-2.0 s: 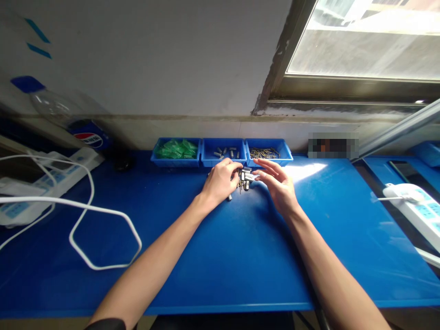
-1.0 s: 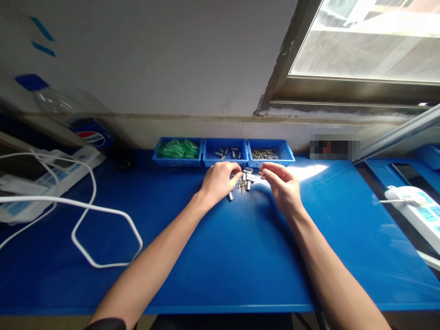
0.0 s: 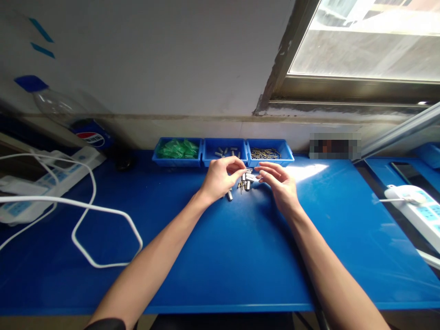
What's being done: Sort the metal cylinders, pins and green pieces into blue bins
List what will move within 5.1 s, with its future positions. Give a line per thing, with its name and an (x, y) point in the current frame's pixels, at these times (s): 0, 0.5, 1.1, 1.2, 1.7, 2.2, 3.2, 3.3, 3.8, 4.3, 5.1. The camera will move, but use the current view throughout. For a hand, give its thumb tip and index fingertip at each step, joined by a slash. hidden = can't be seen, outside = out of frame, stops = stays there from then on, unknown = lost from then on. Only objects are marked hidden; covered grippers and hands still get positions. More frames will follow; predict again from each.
left hand: (248, 171)/(247, 171) (259, 172)/(249, 179) (238, 178)/(241, 176) (237, 180)/(242, 177) (234, 178)/(240, 176) (231, 176)/(238, 174) (255, 174)/(250, 174) (252, 174)/(250, 175) (234, 171)/(240, 170) (235, 177)/(238, 179) (237, 178)/(242, 173)
right hand: (260, 172)/(260, 165) (253, 179)/(252, 173) (262, 172)/(267, 157) (262, 172)/(268, 156) (262, 172)/(263, 162) (262, 172)/(262, 163) (255, 176)/(254, 170) (255, 176)/(254, 170) (260, 173)/(262, 161) (260, 173)/(260, 162) (261, 173)/(259, 166)

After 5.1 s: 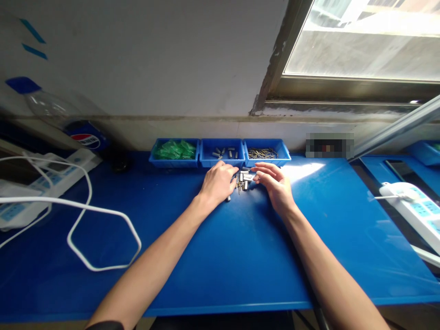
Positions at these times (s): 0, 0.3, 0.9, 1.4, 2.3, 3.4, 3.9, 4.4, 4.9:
left hand: (235, 178)/(239, 173) (231, 176)/(237, 176) (237, 172)/(242, 173) (251, 178)/(248, 175) (231, 177)/(237, 175) (254, 172)/(246, 171) (240, 182)/(246, 178) (232, 177)/(242, 172) (233, 173)/(241, 169)
right hand: (258, 173)/(256, 166) (258, 172)/(256, 166) (259, 172)/(257, 166) (255, 177)/(255, 171) (260, 171)/(261, 158) (255, 175)/(254, 172) (259, 171)/(263, 156) (259, 171)/(259, 163) (259, 171)/(258, 165)

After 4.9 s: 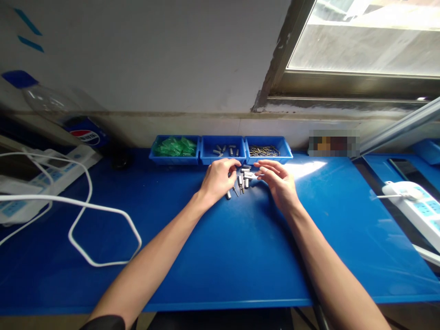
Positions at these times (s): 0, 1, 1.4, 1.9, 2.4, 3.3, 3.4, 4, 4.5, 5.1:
left hand: (234, 171)/(242, 167) (238, 172)/(245, 167) (233, 176)/(239, 177) (247, 172)/(248, 173) (253, 170)/(248, 173) (240, 181)/(248, 182) (245, 177)/(250, 169) (240, 179)/(242, 178) (240, 181)/(241, 184) (238, 180)/(238, 182)

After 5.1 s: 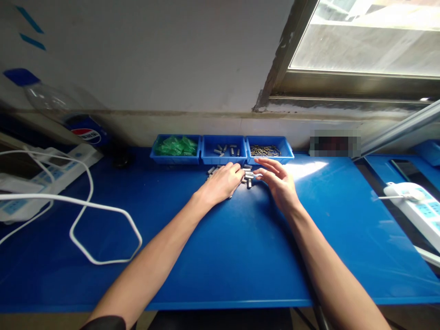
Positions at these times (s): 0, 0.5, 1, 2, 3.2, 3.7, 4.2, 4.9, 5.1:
thin metal pin: hidden hidden hidden (250, 168) (262, 150) hidden hidden hidden hidden
left hand: (239, 180)/(239, 182) (247, 172)/(248, 172) (248, 177)/(248, 172) (243, 172)/(246, 172) (228, 179)/(234, 177) (226, 182)/(235, 183) (239, 173)/(246, 167) (238, 176)/(241, 165) (224, 178)/(228, 174)
right hand: (259, 170)/(260, 161) (260, 169)/(258, 163) (253, 176)/(251, 172) (261, 169)/(260, 163) (259, 171)/(261, 158) (260, 170)/(258, 165) (256, 171)/(254, 167) (254, 175)/(255, 166) (259, 173)/(264, 155)

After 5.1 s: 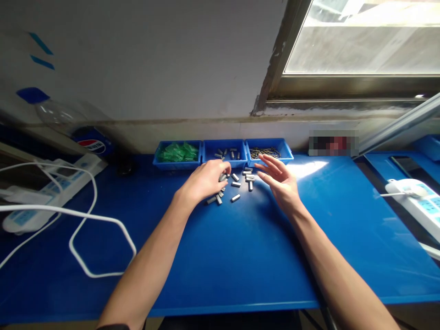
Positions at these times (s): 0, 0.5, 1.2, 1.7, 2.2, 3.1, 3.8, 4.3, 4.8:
silver metal cylinder: hidden hidden (238, 179) (242, 176) (230, 154) hidden hidden hidden hidden
silver metal cylinder: hidden hidden hidden hidden hidden hidden (245, 180) (235, 158) hidden
left hand: (225, 181)/(229, 177) (210, 212)/(223, 174) (236, 181)/(239, 178) (243, 180)/(241, 174) (230, 159)/(230, 147) (216, 186)/(225, 182) (244, 180)/(246, 176) (236, 162)/(235, 159) (208, 185)/(217, 183)
right hand: (259, 175)/(263, 157) (248, 188)/(245, 175) (243, 187)/(241, 177) (245, 183)/(247, 179) (249, 179)/(248, 175) (253, 177)/(251, 174) (249, 180)/(247, 174) (252, 177)/(252, 173) (251, 177)/(249, 176)

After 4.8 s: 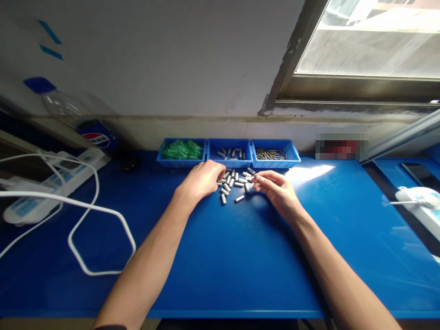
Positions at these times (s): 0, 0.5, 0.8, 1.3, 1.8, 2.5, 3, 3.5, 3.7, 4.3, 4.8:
silver metal cylinder: hidden (246, 180) (250, 178) (235, 156) hidden hidden hidden hidden hidden hidden hidden
silver metal cylinder: hidden hidden hidden hidden hidden (251, 179) (247, 163) hidden hidden hidden hidden
left hand: (212, 184)/(221, 183) (244, 179)/(251, 179) (251, 178)/(258, 165) (234, 160)/(237, 160) (220, 182)/(229, 182) (253, 181)/(255, 177) (246, 165)/(245, 160) (224, 176)/(231, 173) (221, 179)/(230, 176) (218, 180)/(227, 178) (226, 175)/(238, 172)

